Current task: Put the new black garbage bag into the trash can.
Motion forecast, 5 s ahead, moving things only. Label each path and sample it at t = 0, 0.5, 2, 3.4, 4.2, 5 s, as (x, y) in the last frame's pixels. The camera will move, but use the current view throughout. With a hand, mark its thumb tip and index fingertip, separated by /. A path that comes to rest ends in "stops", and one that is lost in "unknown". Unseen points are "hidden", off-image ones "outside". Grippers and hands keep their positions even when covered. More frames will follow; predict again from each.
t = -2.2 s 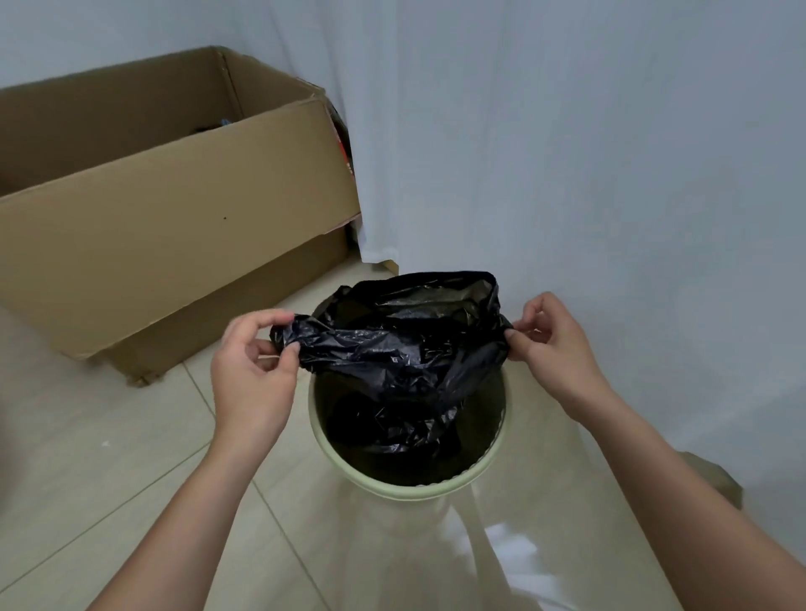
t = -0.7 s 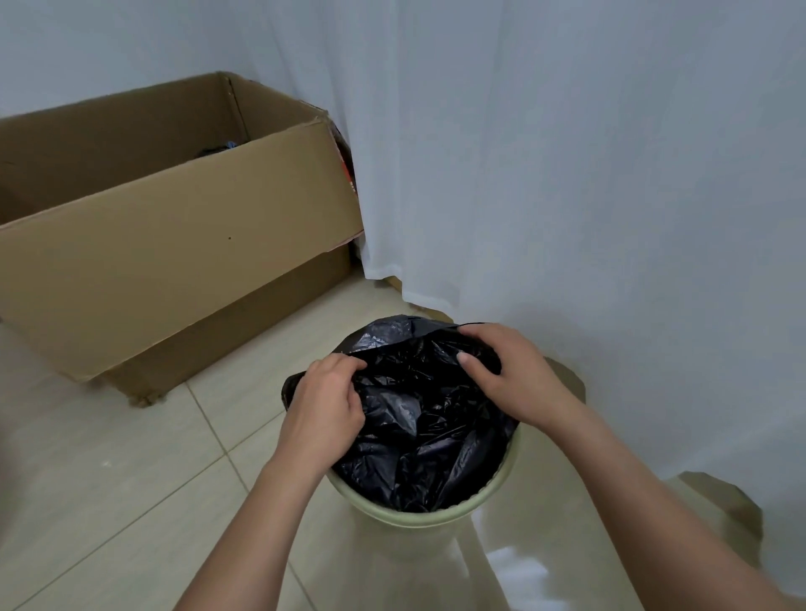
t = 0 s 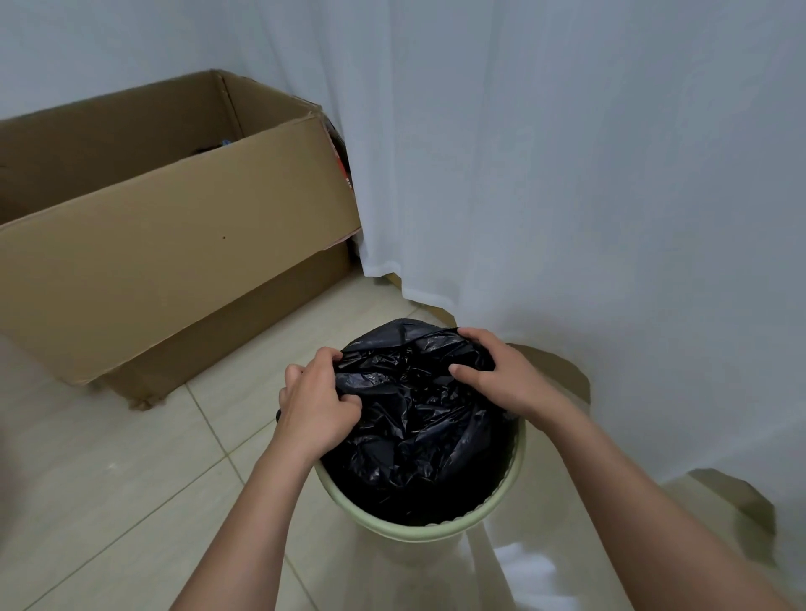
new black garbage bag: (413, 406) (417, 424) (414, 441) (407, 405) (410, 402) (413, 399)
light green trash can: (418, 479) (420, 509) (431, 499) (411, 438) (410, 434) (414, 431)
left hand: (346, 395)/(341, 352) (341, 419)/(344, 376) (344, 421)/(335, 395) (379, 445)/(346, 380) (381, 443)/(347, 383) (389, 444)/(355, 381)
right hand: (448, 365)/(456, 326) (460, 386)/(459, 358) (471, 422)/(510, 368) (495, 395)/(501, 384) (500, 389)/(518, 391) (515, 374)/(514, 365)

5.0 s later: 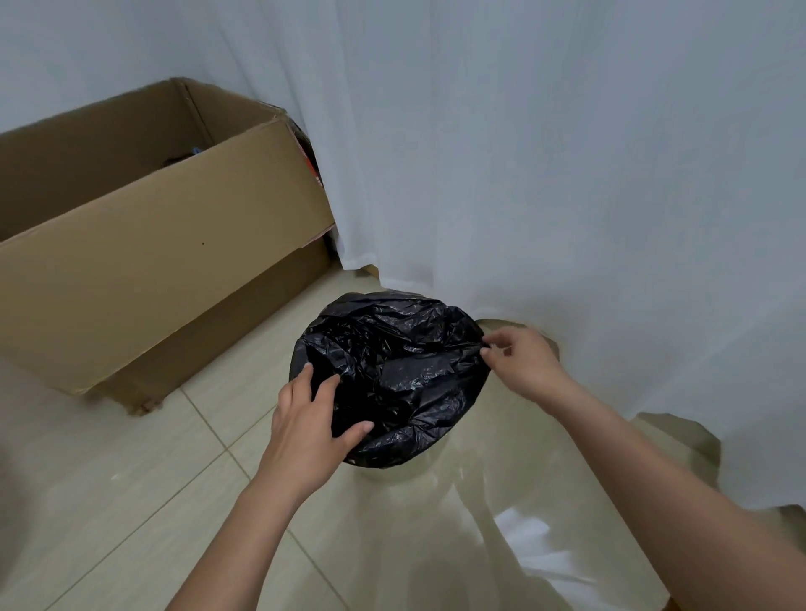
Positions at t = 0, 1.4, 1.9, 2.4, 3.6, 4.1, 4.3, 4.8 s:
new black garbage bag: (390, 375) (390, 469) (389, 472) (383, 461) (390, 431) (392, 434) (393, 434) (393, 422)
light green trash can: (393, 403) (391, 483) (387, 480) (384, 478) (388, 450) (392, 451) (394, 449) (394, 438)
left hand: (371, 416)/(336, 364) (320, 386)/(316, 388) (302, 420)/(298, 415) (282, 383)/(296, 378) (285, 408)/(292, 396) (289, 405)/(293, 395) (290, 407)/(293, 395) (348, 412)/(296, 363)
right hand: (480, 345)/(480, 338) (448, 352)/(445, 368) (453, 351)/(437, 348) (420, 333)/(426, 354) (479, 358)/(484, 350) (460, 352)/(461, 376) (468, 332)/(470, 366) (433, 393)/(448, 345)

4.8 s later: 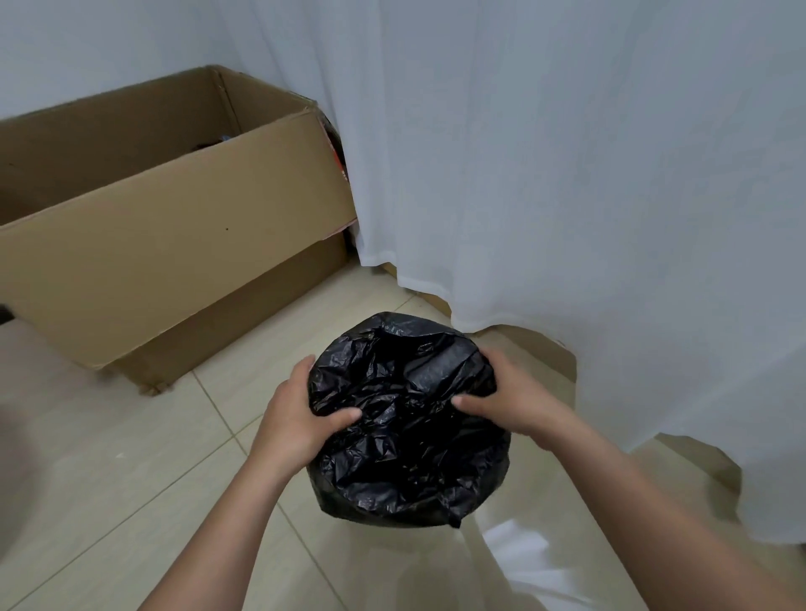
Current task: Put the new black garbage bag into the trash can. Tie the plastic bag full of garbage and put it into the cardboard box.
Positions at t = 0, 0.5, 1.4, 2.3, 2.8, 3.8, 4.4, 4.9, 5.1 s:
new black garbage bag: (408, 422) (411, 429) (408, 372) (432, 357) (454, 348) hidden hidden hidden hidden
light green trash can: (408, 438) (411, 444) (408, 391) (431, 372) (424, 368) stops
left hand: (362, 408)/(312, 355) (381, 431)/(363, 357) (345, 386)/(316, 358) (350, 386)/(312, 343) (161, 501)/(145, 452) unknown
right hand: (450, 395)/(466, 348) (448, 386)/(455, 324) (475, 375)/(479, 328) (482, 347)/(496, 295) (346, 383)/(330, 385) unknown

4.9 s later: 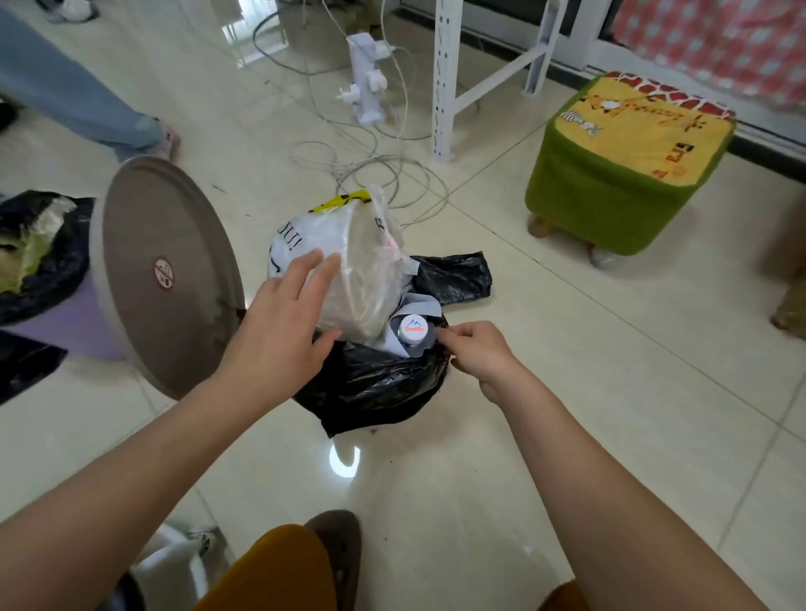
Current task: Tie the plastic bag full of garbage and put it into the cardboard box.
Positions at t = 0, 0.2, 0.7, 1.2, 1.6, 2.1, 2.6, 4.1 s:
pedal bin with gray-brown lid: (346, 365) (367, 353) (498, 379) (518, 404) (524, 451) (536, 512) (493, 559) (493, 559)
full black garbage bag with purple drawstring: (369, 359) (384, 350) (488, 376) (497, 383) (500, 412) (504, 446) (492, 434) (548, 430)
left hand: (332, 336)/(329, 263) (347, 324)/(355, 254) (436, 312)/(491, 262) (420, 373)/(417, 302) (368, 427)/(372, 352) (411, 397)/(418, 341) (390, 425)/(371, 381) (427, 320)/(429, 312)
right hand: (433, 329)/(435, 344) (445, 339)/(448, 349) (510, 411)/(508, 428) (559, 378)/(558, 380) (540, 452)/(558, 476) (595, 481)/(602, 464) (591, 473)/(585, 463) (712, 435)/(719, 424)

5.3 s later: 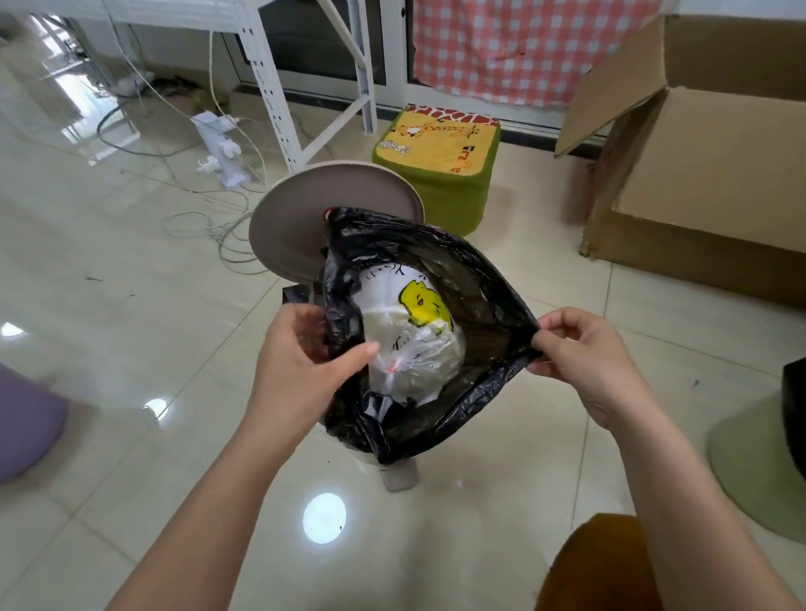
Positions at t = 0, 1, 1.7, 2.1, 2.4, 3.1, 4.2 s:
full black garbage bag with purple drawstring: (422, 334) (392, 321) (404, 329) (405, 329) (407, 330) (375, 343) (352, 329)
left hand: (380, 345)/(337, 312) (364, 327)/(348, 315) (390, 359)/(386, 349) (385, 368)/(404, 306) (394, 347)/(400, 337) (376, 307)/(374, 309) (437, 313)/(435, 296)
right hand: (532, 338)/(532, 334) (515, 300)/(507, 279) (472, 280)/(470, 285) (414, 266)/(417, 233) (442, 256)/(431, 253) (395, 307)/(402, 307) (417, 196)/(413, 208)

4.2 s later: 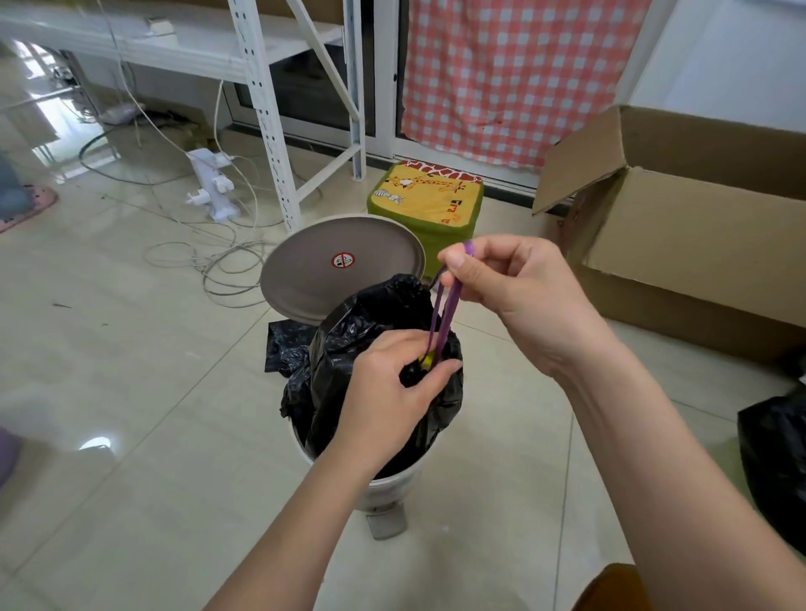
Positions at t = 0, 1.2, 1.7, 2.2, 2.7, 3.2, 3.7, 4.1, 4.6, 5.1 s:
full black garbage bag with purple drawstring: (375, 372) (333, 423) (303, 430) (318, 432) (325, 431) (322, 433) (326, 433) (323, 433) (320, 437) (325, 431)
left hand: (451, 359)/(448, 342) (377, 315)/(385, 349) (384, 341)/(383, 379) (360, 317)/(379, 343) (360, 319)/(384, 343) (362, 310)/(380, 356) (356, 331)/(364, 337) (354, 354)/(355, 346) (351, 357)/(355, 347) (359, 339)/(357, 326)
right hand: (445, 256)/(440, 265) (404, 255)/(381, 257) (352, 276)/(338, 272) (405, 345)/(402, 360) (425, 292)/(415, 292) (396, 301)/(386, 299) (383, 366)/(381, 366) (373, 325)/(354, 326) (360, 362)/(336, 357) (380, 337)/(376, 343)

